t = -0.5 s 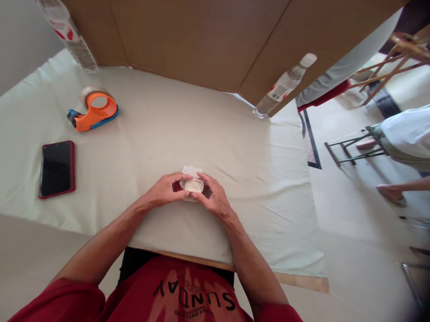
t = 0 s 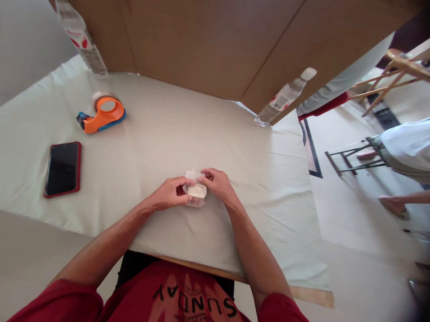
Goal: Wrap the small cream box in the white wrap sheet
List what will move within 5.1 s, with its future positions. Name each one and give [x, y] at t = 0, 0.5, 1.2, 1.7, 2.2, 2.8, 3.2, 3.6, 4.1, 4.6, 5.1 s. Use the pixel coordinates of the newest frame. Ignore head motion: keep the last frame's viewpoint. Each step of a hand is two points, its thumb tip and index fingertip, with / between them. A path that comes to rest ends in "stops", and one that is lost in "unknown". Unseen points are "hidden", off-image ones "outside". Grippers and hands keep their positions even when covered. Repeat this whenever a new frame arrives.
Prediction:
left hand: [192, 198]/[196, 187] [191, 195]/[196, 185] [193, 194]/[191, 168] [192, 195]/[192, 169] [192, 192]/[193, 173] [191, 188]/[192, 172] [191, 184]/[192, 180] [191, 185]/[192, 184] [190, 184]/[190, 182] [185, 178]/[186, 170] [189, 187]/[192, 171]
right hand: [200, 178]/[200, 174] [199, 179]/[200, 182] [193, 196]/[197, 177] [196, 180]/[195, 183] [195, 184]/[194, 190] [191, 200]/[191, 185] [192, 197]/[192, 182] [190, 199]/[192, 183] [190, 197]/[193, 180] [194, 203]/[201, 173] [189, 197]/[191, 181]

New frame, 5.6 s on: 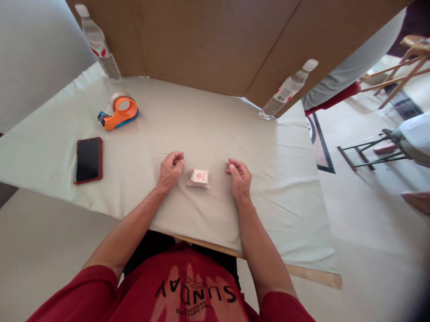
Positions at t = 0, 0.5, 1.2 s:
left hand: [181, 160]/[183, 154] [180, 165]/[187, 157] [175, 194]/[174, 179]
right hand: [230, 165]/[228, 160] [228, 167]/[225, 162] [232, 195]/[236, 183]

